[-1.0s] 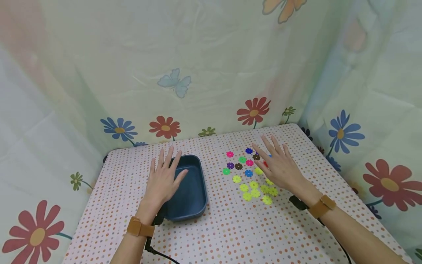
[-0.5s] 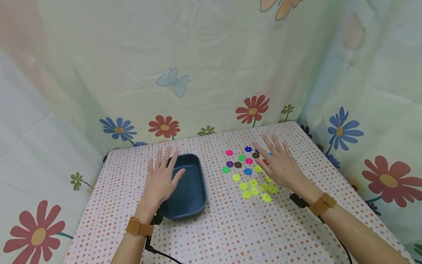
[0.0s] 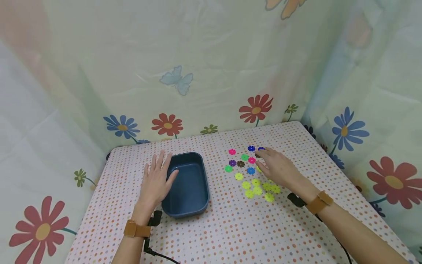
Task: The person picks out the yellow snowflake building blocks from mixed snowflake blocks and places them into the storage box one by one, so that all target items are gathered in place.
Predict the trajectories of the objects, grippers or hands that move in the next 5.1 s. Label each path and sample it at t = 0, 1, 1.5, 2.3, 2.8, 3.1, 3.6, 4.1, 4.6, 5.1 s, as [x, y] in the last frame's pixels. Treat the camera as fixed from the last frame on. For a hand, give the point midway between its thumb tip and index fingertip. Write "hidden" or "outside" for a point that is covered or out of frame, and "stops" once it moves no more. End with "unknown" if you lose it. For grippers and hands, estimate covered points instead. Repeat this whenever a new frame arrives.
left hand: [183, 163] [173, 169] [174, 173] stops
right hand: [265, 158] [270, 161] [270, 162] [254, 169] [249, 172] [246, 173] [246, 175] [247, 176] [247, 176] [248, 172]

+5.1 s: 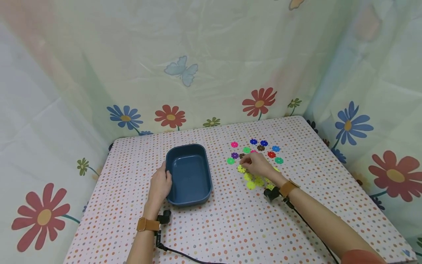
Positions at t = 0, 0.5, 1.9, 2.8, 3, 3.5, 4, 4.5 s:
yellow snowflake block: [241, 169] [227, 159] [178, 179] [179, 193] stops
right hand: [250, 165] [236, 154] [188, 175] [188, 187] [188, 187] [189, 186] [189, 186] [191, 169]

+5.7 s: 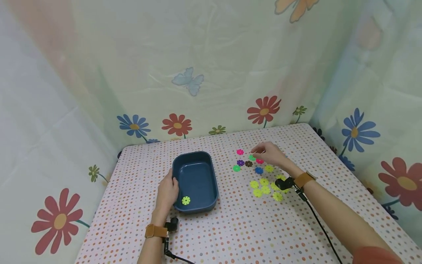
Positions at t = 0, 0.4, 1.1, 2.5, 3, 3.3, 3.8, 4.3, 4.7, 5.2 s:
yellow snowflake block: [269, 169] [269, 169] [269, 169] [269, 168] [269, 168] [270, 168] [259, 162] [228, 162] [204, 167] [189, 177]
right hand: [261, 154] [275, 157] [280, 163] [278, 167] [280, 165] [280, 164] [269, 159] [238, 158] [214, 163] [199, 173]

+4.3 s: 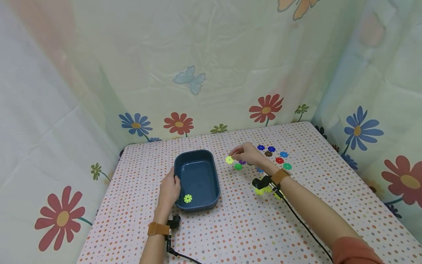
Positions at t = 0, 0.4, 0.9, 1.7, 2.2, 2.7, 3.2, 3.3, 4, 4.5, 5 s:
yellow snowflake block: [229, 160] [206, 165] [191, 175] [186, 184] [187, 187] stops
right hand: [240, 156] [216, 162] [201, 171] [195, 180] [196, 183] [196, 184] [197, 183] [196, 183] [201, 170] [228, 156] [261, 153]

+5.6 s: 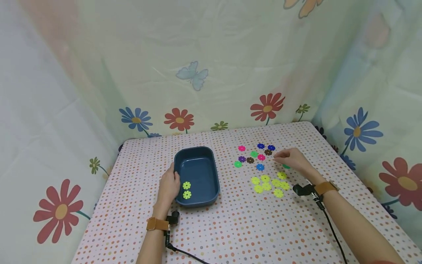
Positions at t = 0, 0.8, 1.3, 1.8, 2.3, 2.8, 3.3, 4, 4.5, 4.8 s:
yellow snowflake block: [282, 175] [282, 175] [282, 175] [282, 175] [282, 175] [282, 175] [282, 175] [273, 164] [245, 157] [224, 156]
right hand: [284, 158] [293, 171] [292, 174] [292, 175] [292, 176] [292, 176] [293, 176] [284, 161] [256, 154] [235, 154]

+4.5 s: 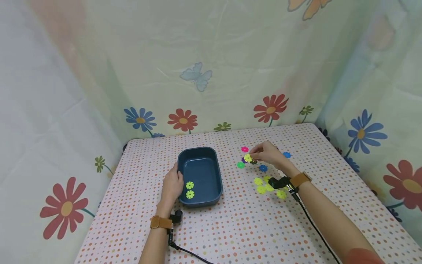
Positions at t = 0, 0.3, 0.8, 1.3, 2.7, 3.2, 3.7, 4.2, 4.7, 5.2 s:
yellow snowflake block: [248, 158] [227, 157] [203, 162] [189, 171] [189, 176] stops
right hand: [259, 155] [239, 154] [214, 159] [200, 168] [200, 171] [201, 169] [217, 155] [253, 150] [281, 159] [293, 171]

